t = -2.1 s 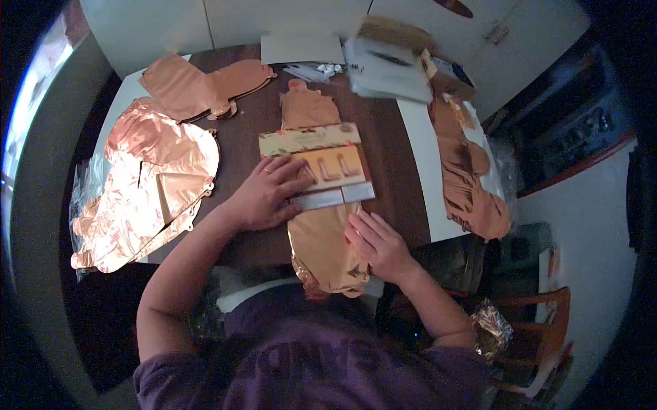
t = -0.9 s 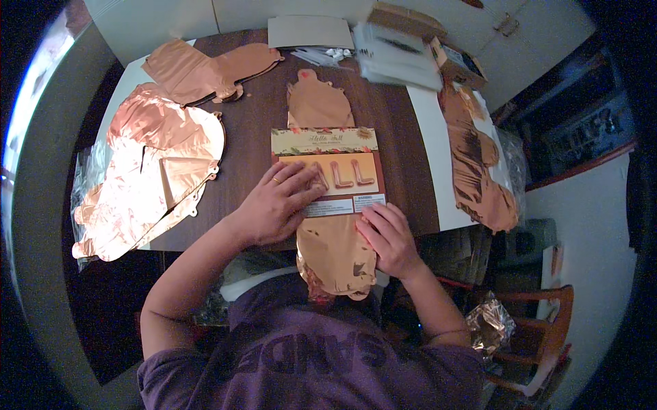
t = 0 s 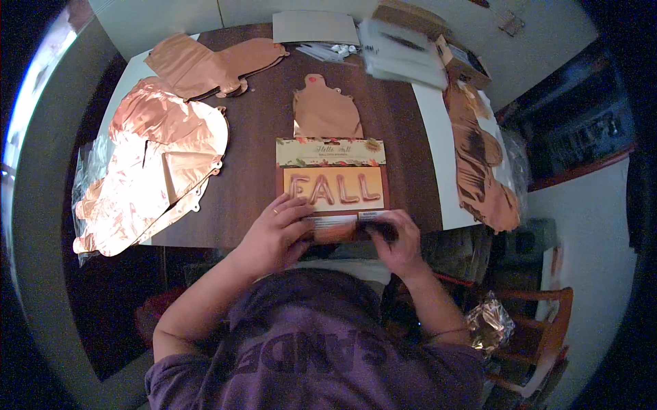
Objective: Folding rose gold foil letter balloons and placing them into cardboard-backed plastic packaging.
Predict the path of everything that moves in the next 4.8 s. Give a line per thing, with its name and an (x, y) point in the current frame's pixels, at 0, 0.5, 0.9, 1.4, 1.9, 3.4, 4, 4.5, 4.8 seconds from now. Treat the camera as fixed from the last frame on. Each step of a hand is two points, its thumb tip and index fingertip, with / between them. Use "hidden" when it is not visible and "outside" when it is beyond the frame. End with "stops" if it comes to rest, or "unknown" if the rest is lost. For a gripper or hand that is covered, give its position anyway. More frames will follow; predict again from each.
rose gold foil letter balloons: (331, 125) (333, 172) (336, 171) (339, 173) (337, 140) (336, 195) (346, 200) (402, 176) (354, 188)
FALL printed cardboard backing card: (331, 182) (336, 184) (337, 182) (394, 81) (338, 207) (339, 209) (339, 219) (408, 186) (373, 212)
left hand: (310, 243)/(313, 222) (334, 257)/(349, 223) (330, 264)/(346, 216) (329, 266)/(348, 220) (331, 225)/(345, 195) unknown
right hand: (369, 234)/(375, 221) (367, 213)/(365, 184) (382, 155)/(391, 127) (464, 93)/(459, 83) (379, 172)/(384, 157) (337, 193)/(349, 155) (347, 259)/(352, 222) (412, 215)/(409, 202) (361, 228)/(349, 215)

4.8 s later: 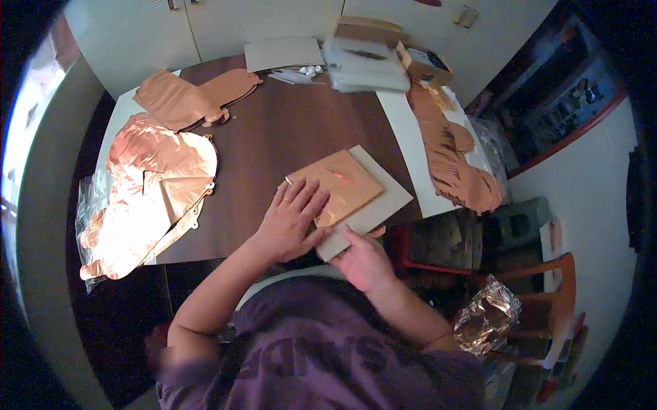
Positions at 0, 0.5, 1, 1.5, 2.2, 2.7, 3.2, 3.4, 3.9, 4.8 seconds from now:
rose gold foil letter balloons: (335, 188) (323, 195) (321, 197) (315, 201) (313, 197) (321, 196) (320, 196) (321, 197) (319, 194) (311, 192)
FALL printed cardboard backing card: (354, 205) (332, 217) (329, 213) (329, 213) (329, 213) (329, 213) (364, 232) (450, 162) (322, 205) (300, 198)
left hand: (325, 230)/(324, 191) (307, 232)/(303, 184) (312, 222)/(304, 177) (312, 227)/(301, 179) (309, 238)/(304, 203) (293, 219)/(304, 195) (287, 221)/(304, 197) (290, 221)/(307, 196) (291, 220)/(304, 195) (281, 217)/(294, 193)
right hand: (347, 222)/(335, 214) (339, 211)/(350, 177) (336, 217)/(351, 178) (314, 205)/(327, 165) (313, 202)/(331, 160) (368, 193)/(375, 182) (415, 247)/(410, 236) (493, 199)/(490, 183) (367, 215)/(378, 221) (336, 81)/(339, 80)

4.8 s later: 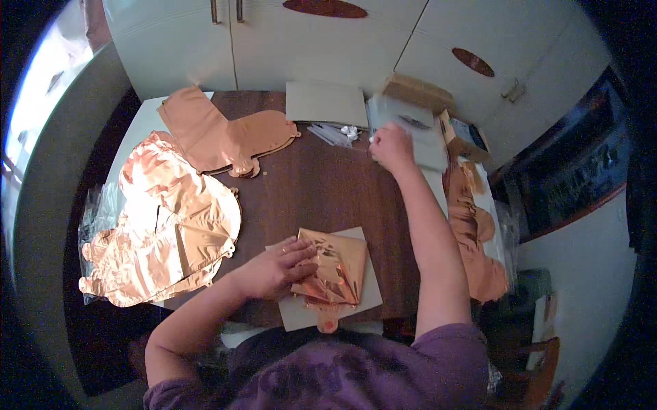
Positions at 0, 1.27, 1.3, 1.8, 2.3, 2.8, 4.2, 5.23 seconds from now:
rose gold foil letter balloons: (331, 266) (337, 263) (337, 263) (326, 278) (322, 273) (318, 272) (304, 274) (321, 268)
left hand: (296, 285)/(314, 266) (299, 284)/(326, 265) (299, 286)/(328, 268) (320, 327)/(327, 278) (326, 300)/(312, 249) (281, 273)/(279, 224) (284, 256)/(285, 234) (286, 309)/(294, 298)
right hand: (375, 144)/(378, 144) (344, 259)/(346, 247) (345, 256)/(347, 243) (341, 265)/(343, 236) (326, 266)/(330, 232) (326, 265)/(330, 228) (297, 292)/(308, 243) (358, 280)/(370, 282)

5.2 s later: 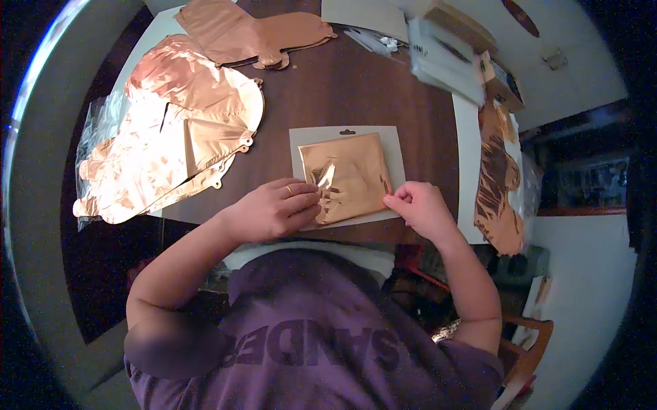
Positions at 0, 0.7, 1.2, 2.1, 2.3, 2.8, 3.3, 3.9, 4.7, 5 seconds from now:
rose gold foil letter balloons: (346, 178) (335, 171) (336, 170) (341, 173) (340, 172) (351, 179) (360, 227) (379, 229) (454, 217) (422, 241)
FALL printed cardboard backing card: (348, 176) (345, 174) (342, 175) (340, 176) (341, 174) (342, 181) (354, 223) (377, 224) (448, 210) (412, 233)
clear plastic packaging bag: hidden hidden hidden hidden hidden hidden hidden (465, 59) (448, 59) (384, 108)
left hand: (302, 222)/(313, 209) (327, 210)/(318, 187) (344, 189)/(327, 136) (341, 196)/(323, 139) (341, 194)/(322, 137) (345, 194)/(336, 137) (360, 248)/(355, 189) (404, 87)/(403, 69) (442, 46)/(437, 43) (369, 146)/(367, 135)
right hand: (385, 199)/(396, 203) (340, 169)/(348, 131) (338, 168)/(352, 129) (339, 177)/(366, 138) unknown

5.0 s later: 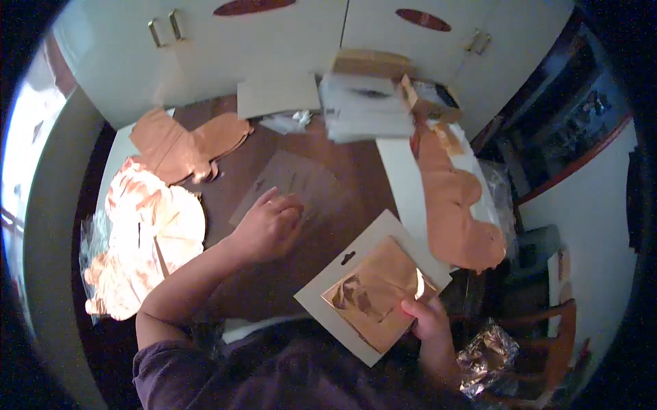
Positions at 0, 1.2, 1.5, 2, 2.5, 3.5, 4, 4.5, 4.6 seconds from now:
rose gold foil letter balloons: (380, 293) (323, 319) (321, 316) (318, 313) (319, 313) (331, 320) (317, 304) (305, 307) (302, 310)
FALL printed cardboard backing card: (372, 287) (317, 318) (315, 314) (313, 310) (317, 308) (328, 315) (315, 299) (303, 301) (301, 304)
clear plastic packaging bag: (287, 197) (269, 240) (266, 244) (262, 256) (273, 257) (285, 259) (279, 250) (267, 250) (270, 253)
left hand: (299, 226)/(293, 218) (272, 259)/(271, 254) (269, 271)/(272, 262) (275, 291)/(269, 287) (283, 295)/(275, 290) (281, 282)/(279, 274) (289, 297)/(288, 281) (242, 267)/(228, 240) (264, 291)/(262, 268)
right hand: (406, 304)/(407, 272) (348, 314)/(344, 307) (343, 312)/(342, 308) (339, 319)/(340, 313) (336, 327)/(337, 329) (347, 335)/(364, 314) (328, 321)/(331, 311) (321, 326)/(314, 327) (316, 329)/(313, 323)

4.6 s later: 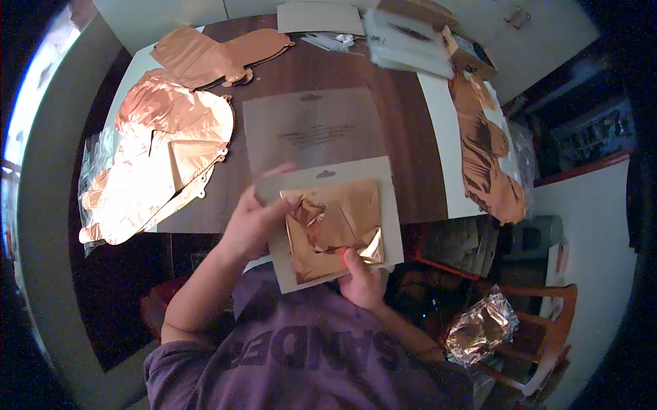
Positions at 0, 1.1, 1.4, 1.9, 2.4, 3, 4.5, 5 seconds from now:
rose gold foil letter balloons: (332, 230) (315, 278) (324, 273) (326, 226) (322, 213) (327, 202) (318, 185) (320, 181)
FALL printed cardboard backing card: (331, 222) (316, 272) (324, 267) (324, 220) (321, 207) (326, 201) (317, 180) (320, 178)
clear plastic packaging bag: (318, 143) (322, 226) (329, 218) (324, 218) (321, 205) (326, 200) (317, 180) (320, 178)
left hand: (296, 198)/(293, 177) (287, 266)/(290, 248) (271, 238)/(288, 239) (274, 281)/(286, 236) (303, 259)/(313, 250) (300, 258)/(312, 259) (306, 235)/(314, 189) (320, 233)/(323, 189)
right hand: (343, 255)/(336, 251) (392, 273)/(377, 256) (385, 240)/(374, 237) (351, 274)/(370, 236) (330, 259)/(329, 235) (316, 257)/(312, 229) unknown

